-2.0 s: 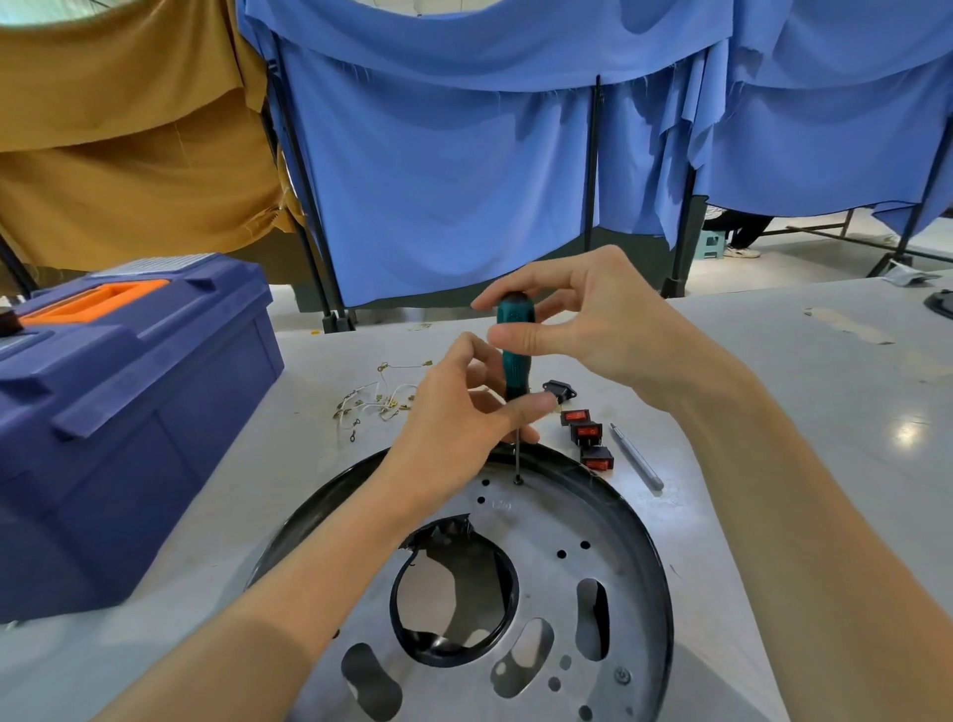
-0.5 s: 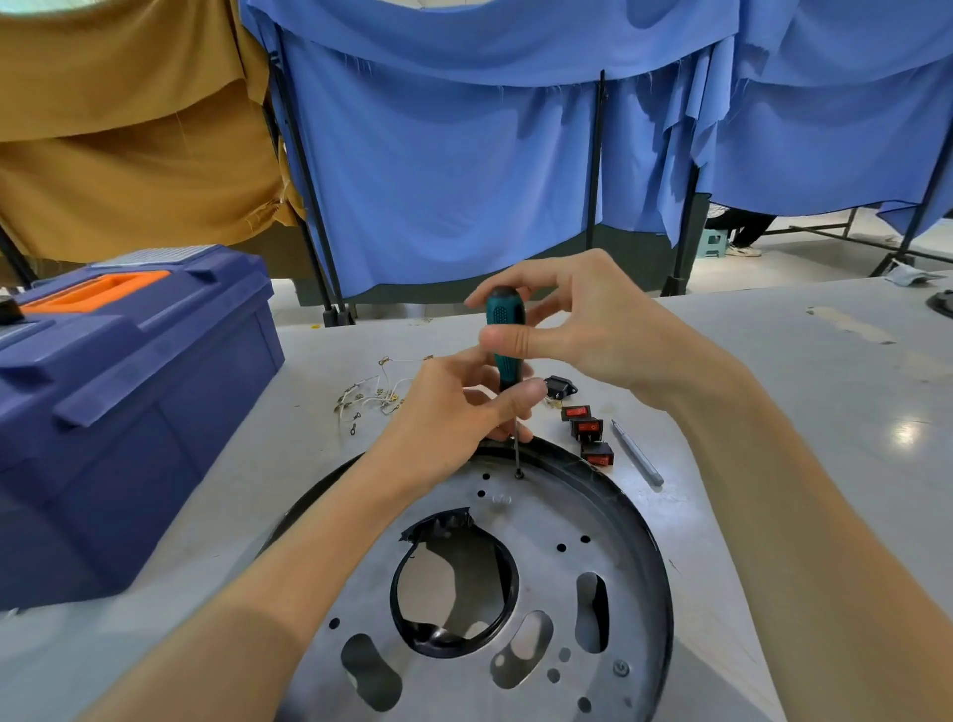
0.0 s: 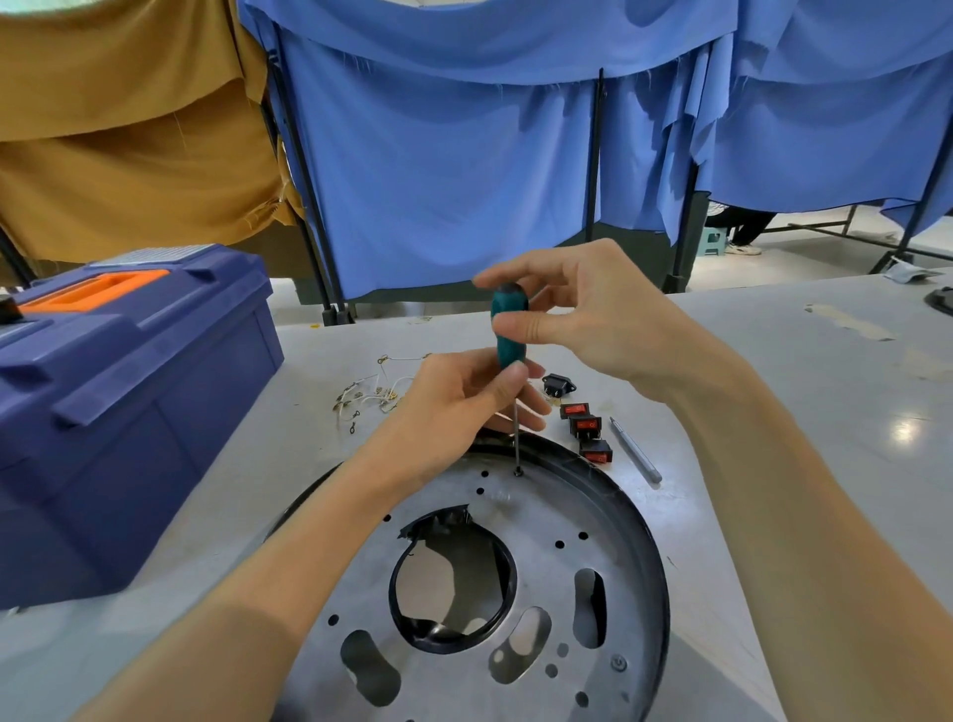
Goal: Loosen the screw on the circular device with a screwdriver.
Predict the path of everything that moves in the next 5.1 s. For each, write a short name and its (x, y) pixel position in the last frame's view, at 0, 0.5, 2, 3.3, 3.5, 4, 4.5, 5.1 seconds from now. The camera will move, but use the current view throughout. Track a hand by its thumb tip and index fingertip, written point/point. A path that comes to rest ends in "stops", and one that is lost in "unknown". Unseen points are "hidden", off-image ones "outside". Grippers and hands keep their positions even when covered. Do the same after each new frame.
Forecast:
left hand: (519, 369)/(539, 378) (529, 379)/(519, 378) (537, 384)/(521, 371) (512, 372)/(528, 385) (527, 386)/(512, 388) (522, 380)/(528, 382) (521, 381)/(529, 389) (542, 389)/(530, 347)
right hand: (490, 320)/(473, 291) (492, 317)/(480, 294) (478, 323)/(471, 303) (493, 326)/(471, 286) (484, 329)/(476, 303) (487, 330)/(475, 297) (511, 325)/(482, 290) (505, 306)/(480, 315)

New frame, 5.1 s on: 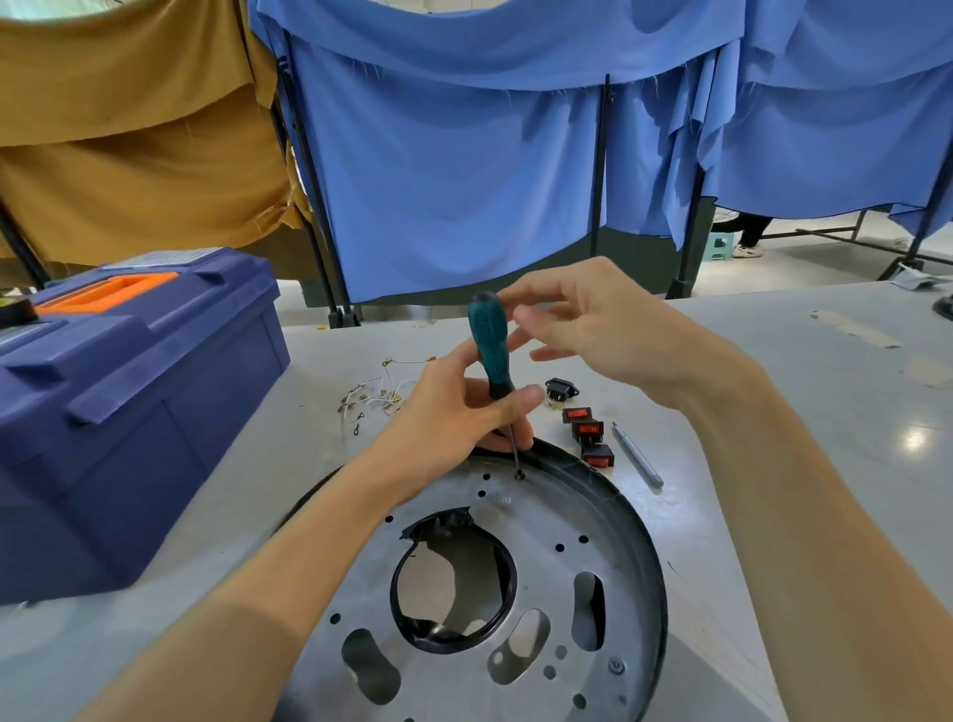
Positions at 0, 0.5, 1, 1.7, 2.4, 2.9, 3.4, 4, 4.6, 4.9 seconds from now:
teal-handled screwdriver: (497, 374) (516, 370) (595, 328) (560, 428) (565, 411) (609, 383) (705, 491) (669, 377) (606, 363) (599, 369)
circular metal device with black rim: (462, 601) (462, 601) (462, 601) (462, 601) (462, 601) (462, 601) (455, 595) (439, 589) (410, 581) (397, 586)
long metal screw: (518, 476) (516, 476) (518, 476) (515, 455) (513, 432) hidden hidden (646, 517) stops
round-headed metal screw: (616, 665) (616, 665) (616, 665) (616, 665) (616, 665) (616, 665) (615, 663) (600, 617) (560, 538) (539, 521)
left hand: (543, 393)/(532, 352) (529, 383)/(530, 387) (509, 471)/(513, 469) (515, 467)/(515, 463) (509, 405)/(507, 410) (508, 398)/(512, 365) (486, 434)/(501, 439) (451, 431)/(457, 431) (488, 433)/(496, 411) (460, 416)/(427, 418)
right hand: (507, 311)/(483, 319) (488, 330)/(485, 313) (541, 273)/(541, 260) (536, 460)/(543, 445) (511, 447)/(545, 429) (561, 421)/(584, 409) (646, 524)/(665, 502) (609, 302)/(616, 338) (608, 261)/(604, 320) (593, 271)/(605, 331)

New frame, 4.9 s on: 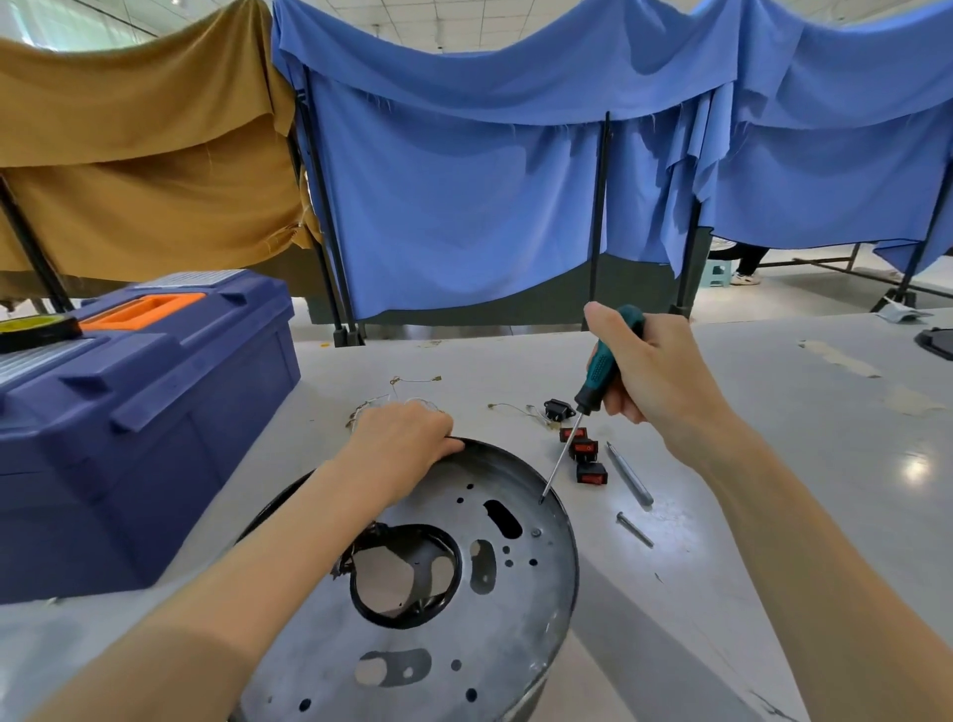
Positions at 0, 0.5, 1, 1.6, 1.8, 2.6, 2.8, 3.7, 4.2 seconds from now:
teal-handled screwdriver: (593, 392) (575, 394) (557, 398) (552, 404) (551, 406) (520, 403) (518, 405) (516, 400) (518, 396)
circular metal device with black rim: (405, 588) (414, 603) (447, 609) (447, 611) (447, 610) (455, 620) stops
round-headed metal screw: (536, 531) (511, 504) (502, 489) (501, 491) (501, 491) (517, 502) stops
left hand: (464, 432)/(433, 434) (483, 454)/(467, 460) (479, 456)/(448, 461) (492, 454)/(467, 451) (494, 454)/(469, 449) (515, 393)/(531, 369) (514, 387)/(538, 364) (524, 393)/(519, 399) (525, 403)/(533, 411)
right hand: (588, 304)/(598, 357) (564, 320)/(580, 363) (543, 331)/(560, 366) (538, 340)/(552, 371) (536, 345)/(551, 373) (485, 344)/(505, 354) (485, 338)/(496, 355) (496, 349)/(516, 319) (499, 344)/(504, 321)

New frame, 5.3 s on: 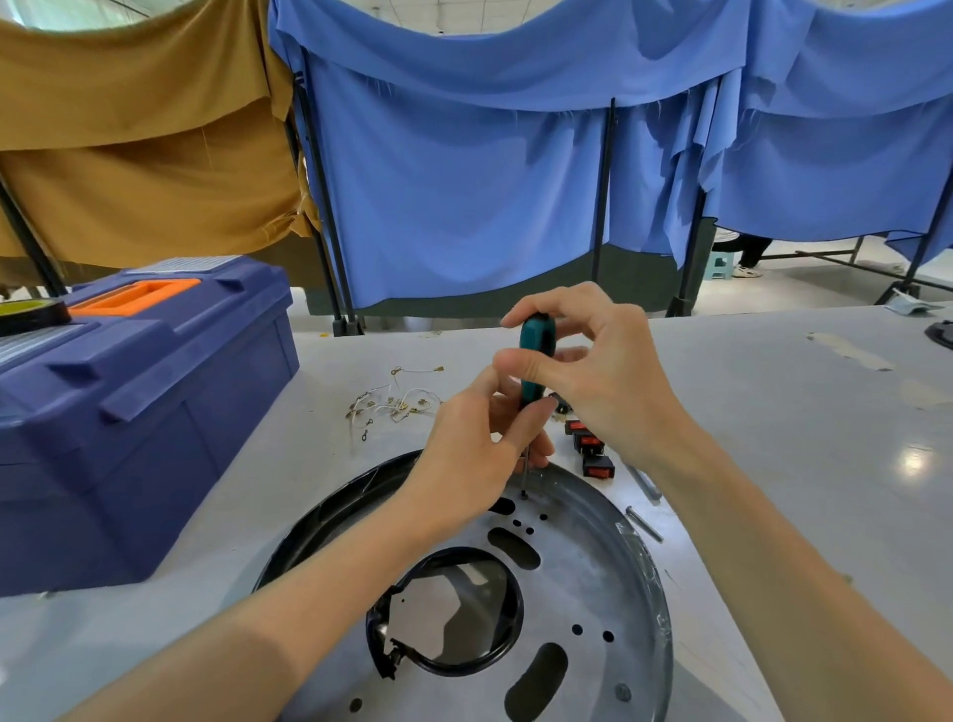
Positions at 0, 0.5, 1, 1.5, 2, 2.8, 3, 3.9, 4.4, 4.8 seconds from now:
left hand: (548, 397)/(539, 404) (538, 389)/(546, 404) (528, 390)/(541, 400) (537, 392)/(537, 399) (554, 398)/(529, 406) (544, 391)/(541, 399) (556, 399)/(532, 407) (545, 399)/(526, 414) (529, 389)/(534, 400) (522, 389)/(535, 400)
right hand: (494, 350)/(501, 320) (492, 350)/(491, 314) (516, 338)/(505, 325) (507, 343)/(496, 321) (492, 345)/(490, 322) (522, 348)/(500, 315) (492, 350)/(489, 315) (507, 339)/(500, 301) (520, 346)/(502, 306) (530, 350)/(509, 306)

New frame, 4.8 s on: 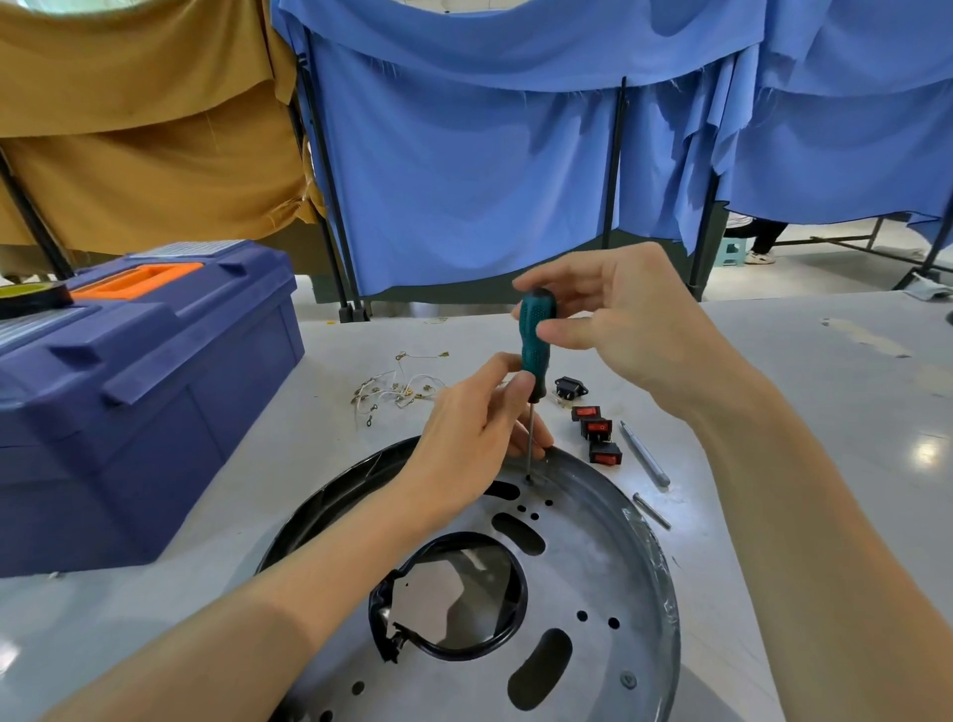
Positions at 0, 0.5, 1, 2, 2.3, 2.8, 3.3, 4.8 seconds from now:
left hand: (528, 373)/(541, 384) (541, 378)/(544, 384) (548, 382)/(540, 384) (529, 380)/(537, 383) (525, 368)/(544, 379) (547, 380)/(536, 384) (552, 383)/(532, 373) (559, 398)/(528, 386)
right hand: (536, 333)/(514, 288) (517, 328)/(500, 299) (487, 334)/(497, 314) (527, 329)/(508, 294) (524, 330)/(505, 285) (519, 332)/(499, 304) (491, 337)/(481, 311) (492, 337)/(488, 311)

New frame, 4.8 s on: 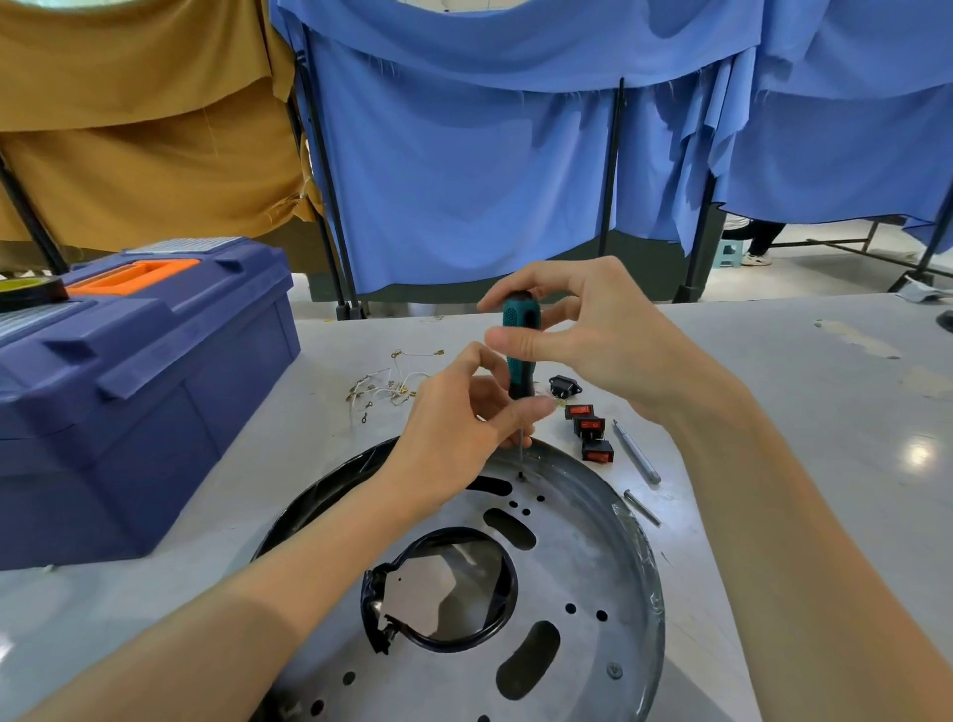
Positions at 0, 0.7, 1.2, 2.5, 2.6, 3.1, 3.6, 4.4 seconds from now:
left hand: (550, 395)/(521, 383) (541, 380)/(523, 386) (554, 392)/(524, 380) (535, 389)/(536, 383) (528, 385)/(541, 384) (533, 388)/(525, 396) (541, 390)/(523, 391) (534, 385)/(537, 390)
right hand: (484, 334)/(481, 308) (508, 328)/(484, 299) (477, 333)/(470, 311) (500, 326)/(486, 294) (518, 326)/(489, 293) (497, 332)/(484, 294) (489, 326)/(482, 300) (499, 328)/(480, 302)

